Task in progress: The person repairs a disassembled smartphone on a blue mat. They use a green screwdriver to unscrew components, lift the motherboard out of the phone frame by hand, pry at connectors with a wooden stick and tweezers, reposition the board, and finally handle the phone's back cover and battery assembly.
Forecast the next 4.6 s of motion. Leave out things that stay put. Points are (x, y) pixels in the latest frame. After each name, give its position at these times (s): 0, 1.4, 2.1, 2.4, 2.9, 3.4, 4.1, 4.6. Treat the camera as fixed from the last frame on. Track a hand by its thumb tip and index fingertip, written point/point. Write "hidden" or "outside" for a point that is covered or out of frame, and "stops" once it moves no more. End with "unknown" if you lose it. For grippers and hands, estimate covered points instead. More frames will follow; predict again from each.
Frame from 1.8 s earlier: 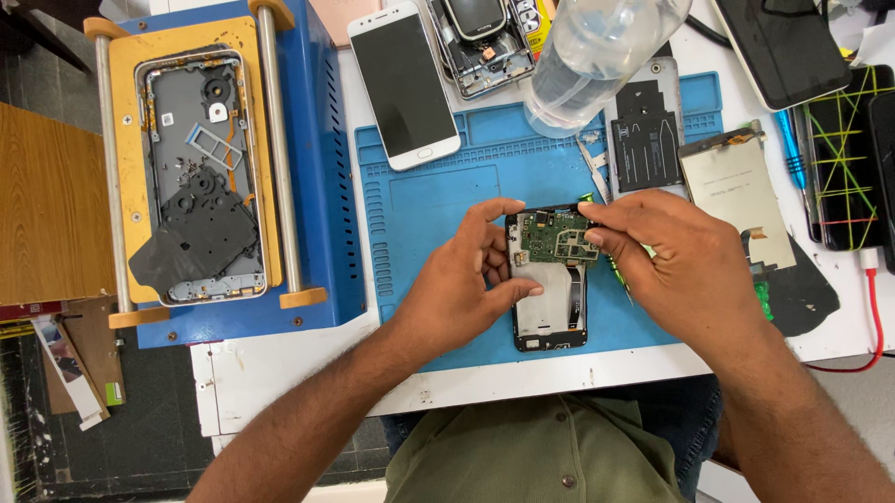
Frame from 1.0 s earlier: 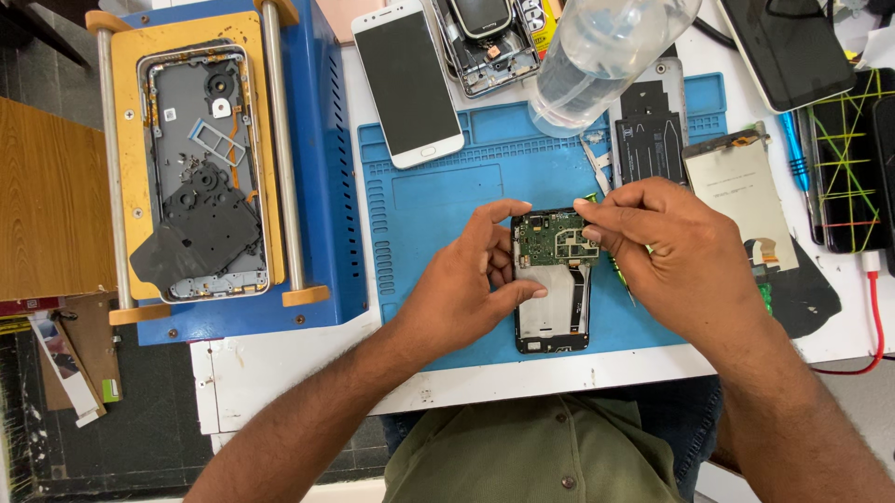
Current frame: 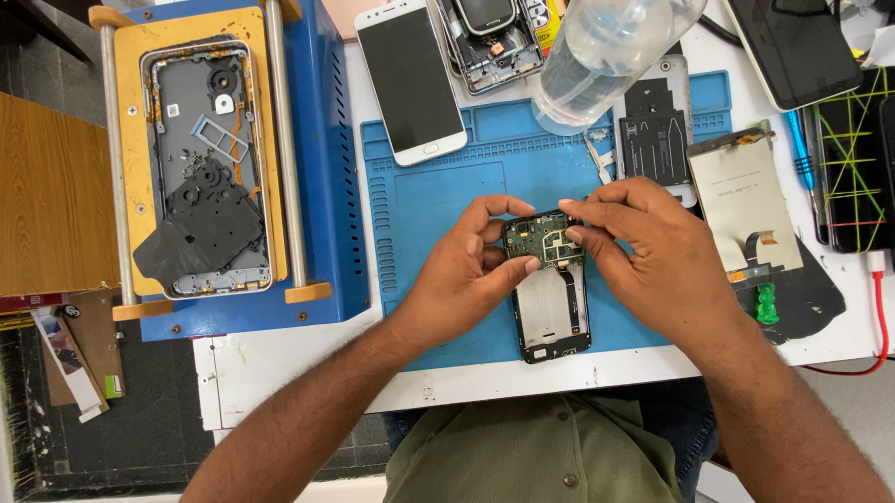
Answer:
black phone frame: (548, 288) (541, 284) (537, 284) (532, 280) (530, 281) (527, 281) (535, 282) (544, 284)
left hand: (532, 263)/(527, 215) (505, 230)/(531, 211) (501, 224)/(528, 215) (499, 224)/(526, 212) (496, 221)/(525, 212) (496, 223)/(522, 214) (502, 226)/(530, 214) (502, 235)/(535, 218)
right hand: (573, 236)/(566, 207) (553, 279)/(563, 196) (548, 277)/(557, 203) (546, 272)/(560, 197) (544, 270)/(555, 204) (549, 275)/(556, 205) (563, 252)/(566, 197) (567, 250)/(570, 215)

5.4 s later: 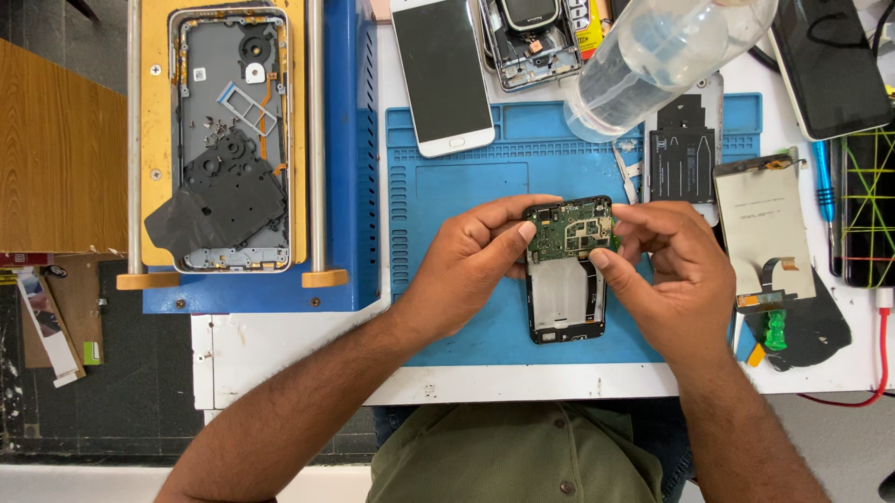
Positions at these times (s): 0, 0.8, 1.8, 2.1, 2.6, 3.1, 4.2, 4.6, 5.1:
black phone frame: (566, 272) (570, 277) (560, 291) (551, 281) (558, 276) (560, 274) (563, 280) (561, 285) (555, 294)
green motherboard: (571, 231) (574, 237) (572, 248) (561, 235) (566, 229) (566, 229) (572, 235) (573, 242) (565, 253)
left hand: (529, 228)/(556, 207) (535, 232)/(564, 213) (547, 256)/(568, 231) (540, 240)/(560, 217) (554, 259)/(562, 185) (551, 256)/(564, 198) (534, 244)/(567, 201) (527, 223)/(564, 209) (535, 229)/(557, 225)
right hand: (599, 258)/(619, 215) (600, 245)/(611, 209) (584, 262)/(588, 240) (579, 255)/(596, 196) (567, 268)/(595, 193) (573, 266)/(605, 206) (587, 248)/(604, 208) (586, 256)/(609, 218) (579, 273)/(600, 234)

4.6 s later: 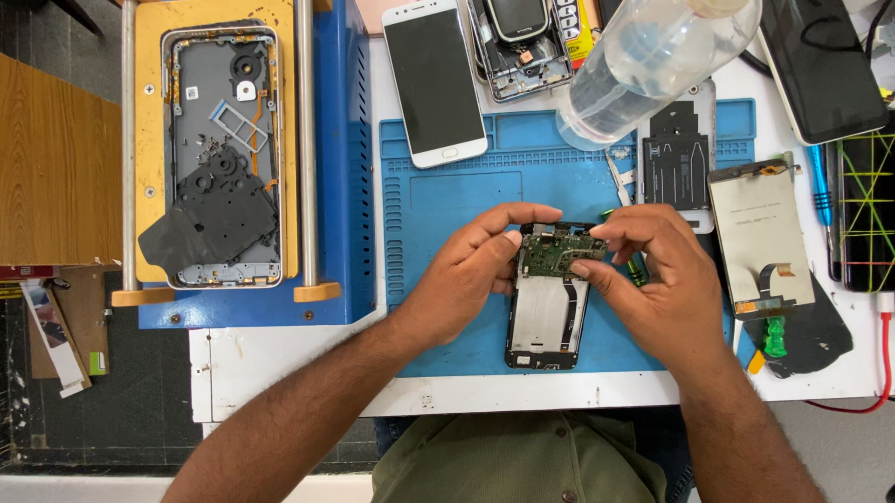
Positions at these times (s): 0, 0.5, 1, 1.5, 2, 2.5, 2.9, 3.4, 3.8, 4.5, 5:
black phone frame: (550, 298) (545, 307) (544, 303) (534, 311) (545, 294) (548, 296) (546, 291) (549, 290) (542, 282) (549, 274) (559, 278)
green motherboard: (561, 254) (554, 265) (544, 262) (533, 266) (535, 251) (538, 252) (541, 245) (541, 247) (537, 242) (542, 238) (549, 241)
metal tweezers: (737, 337) (737, 337) (737, 337) (737, 337) (737, 337) (737, 293) (765, 344) (597, 385) (540, 367) (532, 343) (540, 354)
phone display panel with flex cable: (761, 236) (761, 236) (761, 236) (761, 236) (761, 236) (773, 218) (768, 198) stops
left hand: (515, 236)/(552, 221) (523, 241)/(546, 237) (504, 237)/(537, 237) (494, 245)/(529, 240) (488, 235)/(523, 228) (491, 237)/(526, 230) (498, 231)/(532, 219) (500, 231)/(535, 220) (497, 228)/(532, 217) (498, 221)/(535, 213) (514, 231)/(541, 213)
right hand: (575, 268)/(597, 231) (568, 285)/(587, 246) (683, 265)/(684, 252) (692, 328)/(702, 315) (795, 368)/(806, 361) (756, 345)/(773, 342) (822, 402)/(804, 360) (561, 385)/(543, 350) (523, 360)/(505, 332) (518, 331)/(497, 306) (521, 341)/(502, 317)

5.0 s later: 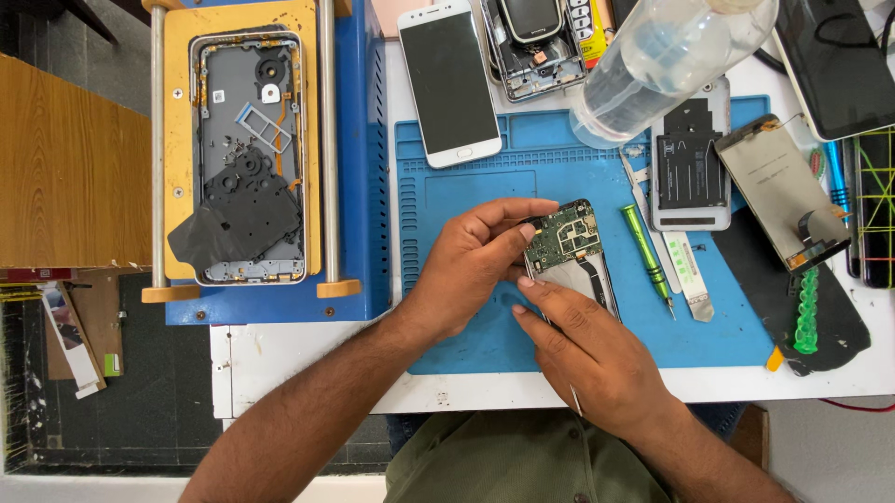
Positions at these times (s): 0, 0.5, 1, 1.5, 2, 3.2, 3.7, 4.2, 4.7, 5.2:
black phone frame: (573, 271) (575, 300) (566, 293) (566, 297) (565, 298) (566, 302) (565, 302) (565, 298) (554, 289) (552, 286)
green motherboard: (564, 236) (579, 260) (573, 251) (576, 253) (577, 262) (577, 265) (574, 265) (571, 249) (562, 247) (548, 251)
metal tweezers: (555, 344) (687, 262) (669, 253) (650, 286) (649, 282) (650, 286) (646, 287) (665, 225) (621, 214) (605, 208)
left hand: (530, 226)/(556, 209) (544, 245)/(569, 220) (557, 269)/(573, 210) (555, 274)/(575, 215) (545, 251)/(576, 235) (540, 255)/(549, 247) (538, 248)/(543, 249) (537, 247)/(553, 229) (526, 238)/(543, 228) (524, 237)/(541, 227)
right hand: (537, 332)/(519, 308) (629, 267)/(633, 226) (595, 269)/(610, 221) (589, 276)/(599, 221) (591, 282)/(605, 235) (588, 287)/(601, 239) (584, 285)/(594, 241) (586, 274)/(590, 212) (553, 250)/(558, 222) (540, 233)/(554, 217)

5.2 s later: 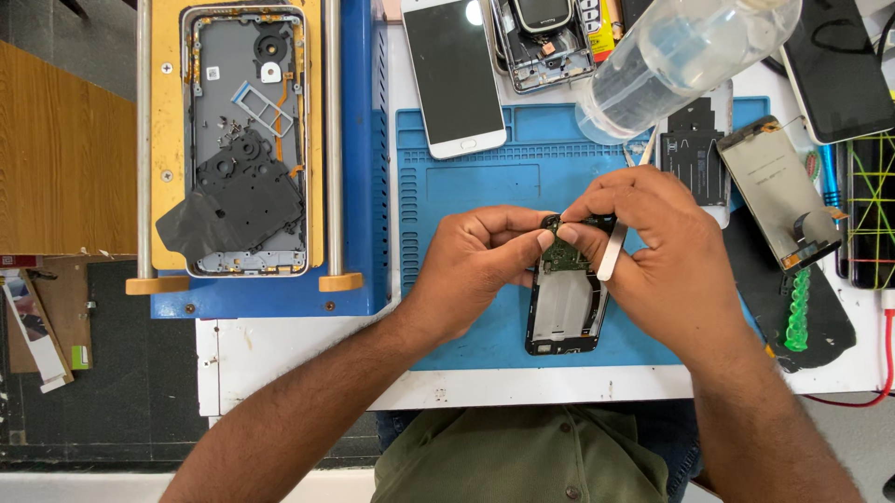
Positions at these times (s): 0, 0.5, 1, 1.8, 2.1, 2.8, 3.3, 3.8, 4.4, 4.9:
green motherboard: (566, 250) (563, 253) (587, 246) (589, 251) (586, 250) (585, 247) (585, 245) (584, 243) (585, 250) (588, 250)
metal tweezers: (628, 208) (614, 217) (662, 259) (681, 286) (697, 297) (694, 301) (691, 300) (687, 298) (681, 307) (682, 306)
right hand: (561, 232)/(576, 216) (557, 223)/(570, 211) (610, 248)/(604, 206) (618, 269)/(622, 221) (641, 275)/(631, 221) (637, 284)/(631, 240) (638, 287)/(632, 242) (632, 283)/(631, 244) (633, 291)/(626, 250) (626, 290)/(628, 254)

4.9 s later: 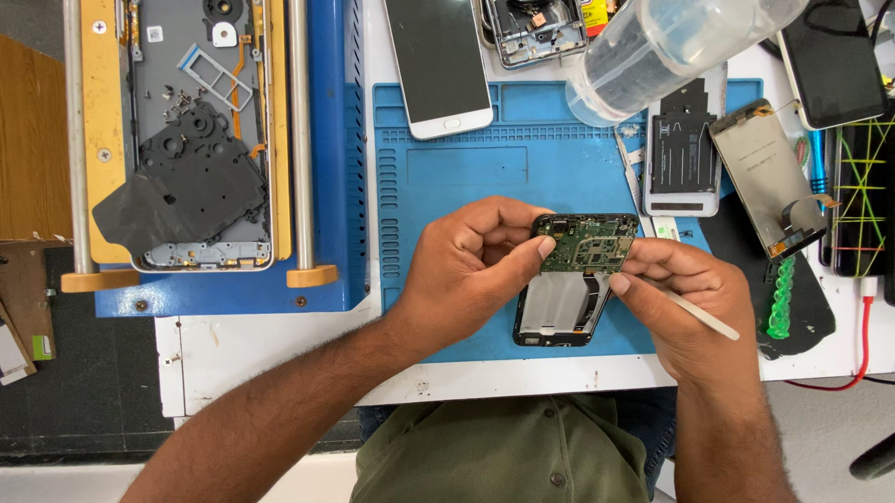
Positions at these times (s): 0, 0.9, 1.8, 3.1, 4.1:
black phone frame: (571, 282) (573, 282) (575, 282) (546, 296) (548, 294)
green motherboard: (586, 245) (584, 244) (581, 238) (550, 255) (553, 264)
metal tweezers: (680, 302) (688, 311) (689, 318) (665, 313) (656, 308)
left hand: (542, 248)/(551, 229) (541, 242)/(551, 220) (539, 240)/(545, 223) (561, 273)/(553, 239) (561, 280)/(559, 248)
right hand: (622, 285)/(625, 247) (631, 294)/(628, 246) (632, 283)/(632, 252) (607, 295)/(599, 277) (593, 296)/(593, 283)

